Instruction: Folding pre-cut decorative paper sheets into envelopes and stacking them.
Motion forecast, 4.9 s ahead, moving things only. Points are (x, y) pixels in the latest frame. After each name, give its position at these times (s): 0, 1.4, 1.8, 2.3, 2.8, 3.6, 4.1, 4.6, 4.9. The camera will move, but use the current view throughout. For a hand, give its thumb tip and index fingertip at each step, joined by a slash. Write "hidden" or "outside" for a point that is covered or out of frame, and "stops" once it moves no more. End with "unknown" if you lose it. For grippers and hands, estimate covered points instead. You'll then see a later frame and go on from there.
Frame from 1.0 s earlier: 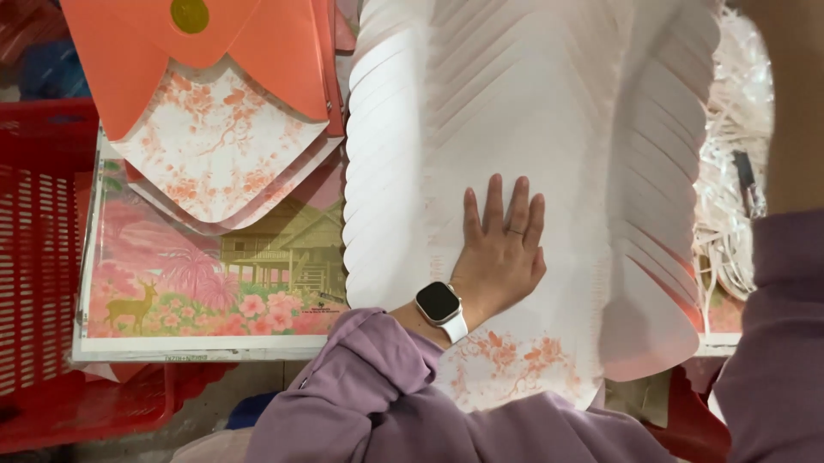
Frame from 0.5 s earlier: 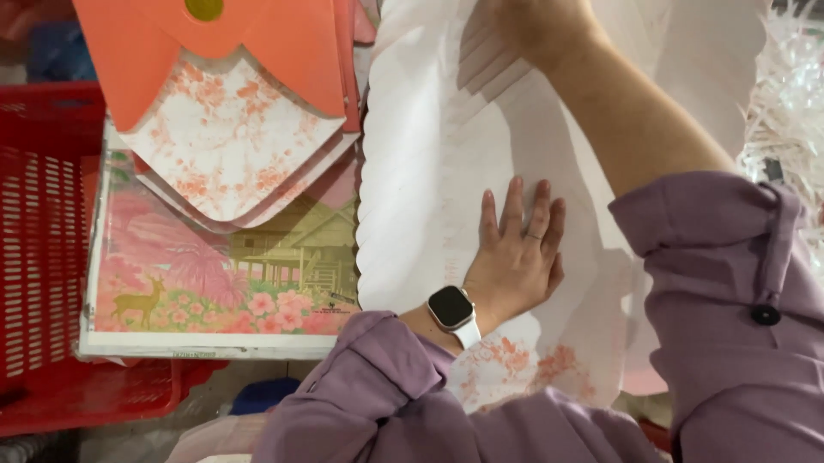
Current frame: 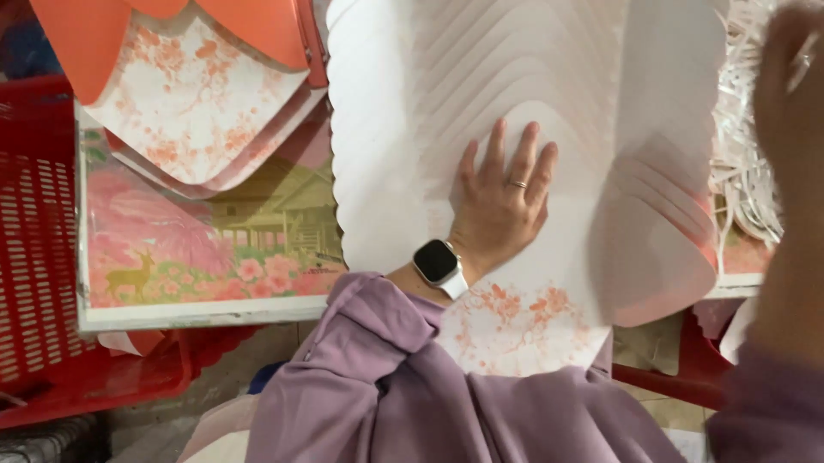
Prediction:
orange and white floral envelope sheet: (528, 238) (512, 245) (514, 244) (510, 247) (509, 249) (517, 260) (518, 262) (515, 269) (515, 262)
left hand: (542, 183)/(554, 145) (424, 213)/(429, 211) (426, 214)/(437, 216) (417, 218)/(437, 218) (429, 268)/(436, 237) (439, 242)/(453, 214) (434, 242)/(474, 213) (528, 314)/(541, 238) (489, 256)/(536, 221)
right hand: (746, 96)/(736, 94) (613, 212)/(610, 208) (683, 238)/(681, 230) (607, 242)/(601, 219) (607, 245)/(599, 223) (597, 237)/(598, 199) (588, 243)/(565, 229) (626, 267)/(621, 247) (609, 278)/(602, 266)

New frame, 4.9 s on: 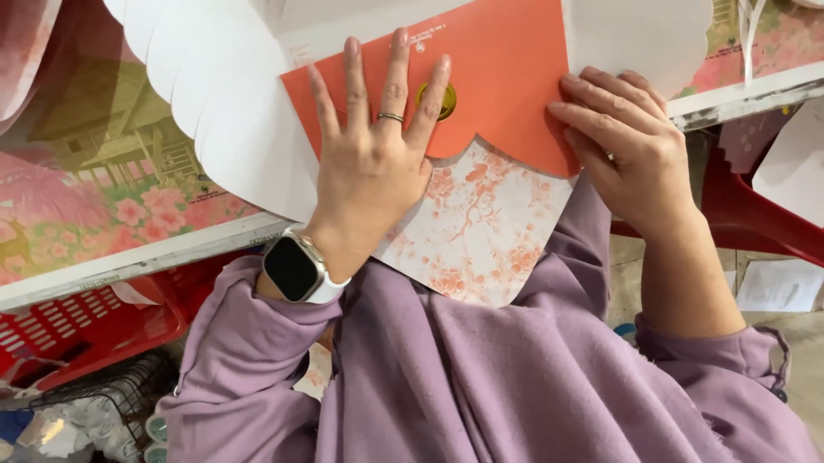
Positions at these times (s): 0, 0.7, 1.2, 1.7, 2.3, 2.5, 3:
orange and white floral envelope sheet: (453, 131) (464, 139) (438, 109) (430, 122) stops
left hand: (403, 130)/(444, 59) (371, 114)/(415, 55) (292, 52)/outside (343, 151)/(308, 89) (327, 138)/(310, 107) (325, 127)/(282, 76) (339, 124)/(373, 52)
right hand: (568, 122)/(554, 106) (580, 136)/(561, 113) (553, 153)/(539, 119) (554, 172)/(538, 124) (538, 123)/(530, 94) (528, 104)/(538, 85) (518, 97)/(498, 24)

